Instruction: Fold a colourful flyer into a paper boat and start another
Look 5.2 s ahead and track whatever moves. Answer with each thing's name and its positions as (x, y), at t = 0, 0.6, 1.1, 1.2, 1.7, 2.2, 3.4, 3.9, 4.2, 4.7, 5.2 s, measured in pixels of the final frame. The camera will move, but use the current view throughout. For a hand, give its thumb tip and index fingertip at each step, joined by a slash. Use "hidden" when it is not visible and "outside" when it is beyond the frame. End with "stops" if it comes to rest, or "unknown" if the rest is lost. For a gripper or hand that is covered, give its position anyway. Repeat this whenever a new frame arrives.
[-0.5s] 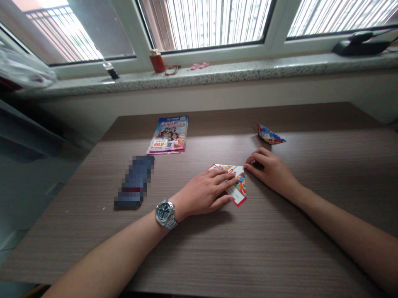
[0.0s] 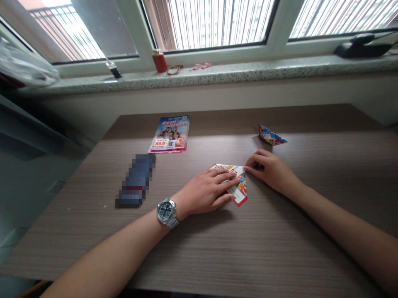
partly folded colourful flyer: (234, 180) (234, 180) (233, 180) (233, 180) (233, 178) (230, 181) (229, 168) (229, 168) (229, 169) (234, 176) (233, 178)
left hand: (234, 199)/(243, 181) (234, 198)/(242, 180) (233, 197)/(242, 180) (234, 197)/(242, 181) (231, 197)/(240, 178) (233, 202)/(243, 184) (232, 196)/(237, 177) (231, 195)/(238, 177) (231, 195)/(238, 178) (233, 202)/(242, 185) (231, 187)/(238, 181)
right hand: (246, 167)/(249, 169) (245, 176)/(250, 178) (245, 189)/(252, 192) (246, 191)/(251, 193) (247, 202)/(251, 203) (249, 181)/(238, 171) (248, 186)/(236, 176) (248, 185)/(237, 177) (249, 181)/(239, 177) (248, 174)/(244, 168) (241, 181)/(237, 169)

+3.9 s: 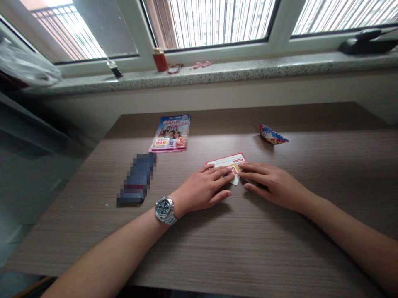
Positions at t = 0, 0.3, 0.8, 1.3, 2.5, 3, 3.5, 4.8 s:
partly folded colourful flyer: (229, 167) (229, 168) (234, 176) stops
left hand: (231, 194)/(238, 177) (231, 195)/(238, 177) (233, 201)/(242, 185) (231, 186)/(238, 180) (228, 183)/(226, 168) (229, 184)/(227, 171) (228, 184)/(228, 176) (228, 189)/(235, 183)
right hand: (248, 185)/(237, 176) (249, 181)/(239, 176) (248, 174)/(244, 167) (241, 180)/(237, 169) (240, 181)/(238, 170) (240, 181)/(239, 169) (241, 184)/(236, 175) (248, 193)/(235, 183)

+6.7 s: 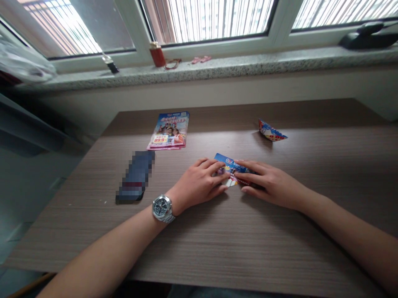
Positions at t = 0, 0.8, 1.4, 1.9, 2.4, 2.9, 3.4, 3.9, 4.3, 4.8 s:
right hand: (246, 189)/(235, 177) (241, 189)/(229, 175) (242, 170)/(240, 170) (239, 168)/(239, 171) (239, 174)/(239, 173) (241, 188)/(239, 173) (242, 181)/(240, 174) (239, 171)/(241, 172) (241, 186)/(239, 175) (243, 187)/(239, 174)

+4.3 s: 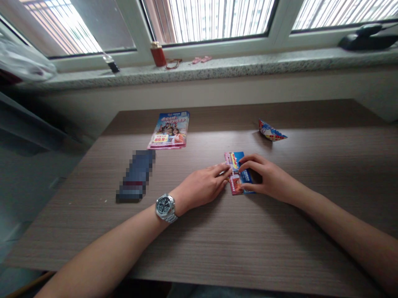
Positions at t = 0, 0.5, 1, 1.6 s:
right hand: (241, 185)/(239, 174) (243, 186)/(239, 174) (241, 169)/(240, 171) (238, 168)/(239, 171)

